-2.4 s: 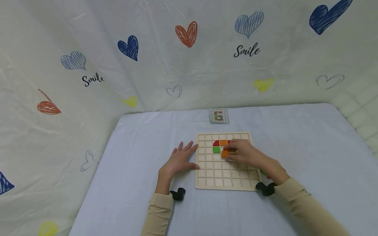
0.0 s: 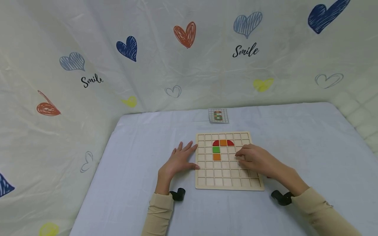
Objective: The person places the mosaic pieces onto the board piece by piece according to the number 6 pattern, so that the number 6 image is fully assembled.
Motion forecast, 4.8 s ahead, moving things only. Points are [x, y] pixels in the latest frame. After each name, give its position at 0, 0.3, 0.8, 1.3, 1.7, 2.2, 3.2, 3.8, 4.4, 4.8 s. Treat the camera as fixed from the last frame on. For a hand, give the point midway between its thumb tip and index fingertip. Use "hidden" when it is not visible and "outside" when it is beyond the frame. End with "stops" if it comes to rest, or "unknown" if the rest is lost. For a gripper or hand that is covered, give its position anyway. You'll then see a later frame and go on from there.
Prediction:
green square tile: hidden hidden [263, 168] [263, 168] [263, 167] [263, 167] [255, 162] [241, 156] [229, 156] [226, 157]
right hand: [243, 161] [251, 162] [263, 163] [267, 167] [265, 170] [265, 167] [260, 163] [247, 159] [235, 157] [231, 158]

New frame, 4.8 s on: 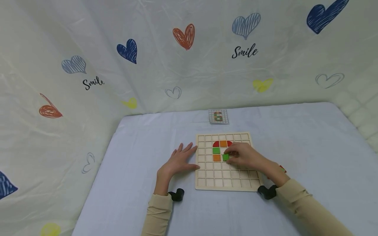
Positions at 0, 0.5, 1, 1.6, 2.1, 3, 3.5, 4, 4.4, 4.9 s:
red quarter-circle tile: [261, 163] [261, 163] [261, 163] [261, 163] [262, 162] [262, 159] [251, 157] [239, 158] [235, 158] [232, 159]
right hand: [231, 158] [230, 160] [241, 159] [264, 162] [266, 165] [264, 164] [253, 160] [242, 160] [237, 159] [236, 159]

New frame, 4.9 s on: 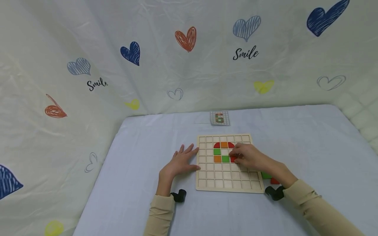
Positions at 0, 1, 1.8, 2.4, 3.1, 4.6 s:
green square tile: [265, 176] [265, 176] [266, 174] [265, 171] [264, 166] [246, 164]
right hand: [237, 159] [260, 163] [271, 177] [269, 174] [270, 168] [252, 166]

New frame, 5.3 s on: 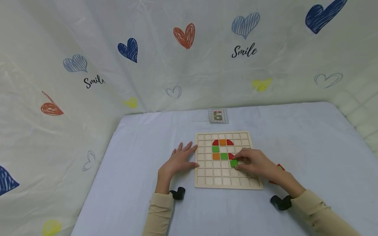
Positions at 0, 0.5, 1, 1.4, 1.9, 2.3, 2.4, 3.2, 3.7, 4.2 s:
red quarter-circle tile: [281, 167] [281, 167] [281, 167] [281, 167] [281, 167] [281, 167] [280, 166] [280, 159] [277, 155] [266, 159]
right hand: [240, 165] [239, 165] [250, 161] [259, 162] [278, 160] [284, 167] [284, 168] [284, 161] [278, 158] [270, 160]

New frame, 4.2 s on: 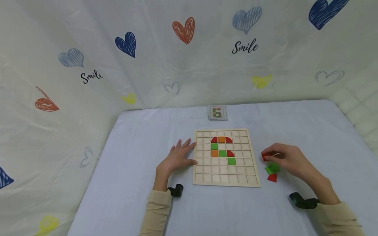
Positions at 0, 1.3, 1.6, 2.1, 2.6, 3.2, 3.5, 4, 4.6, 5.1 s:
red quarter-circle tile: [266, 157] [240, 167] [236, 169] [237, 169] [233, 169] stops
green square tile: [275, 168] [275, 168] [275, 168] [275, 168] [275, 168] [275, 168] [275, 168] [275, 168] [274, 167] [269, 163]
right hand: [270, 158] [245, 167] [241, 169] [240, 170] [237, 170] [246, 168] [256, 168] [271, 169] [277, 169] [273, 164]

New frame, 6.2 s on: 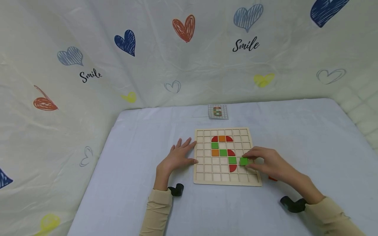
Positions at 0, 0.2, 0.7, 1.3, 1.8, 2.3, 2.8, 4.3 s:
green square tile: [245, 161] [242, 162] [234, 165] [226, 168] stops
right hand: [250, 163] [248, 164] [240, 167] [231, 170] [231, 170] [231, 170] [242, 169] [274, 172]

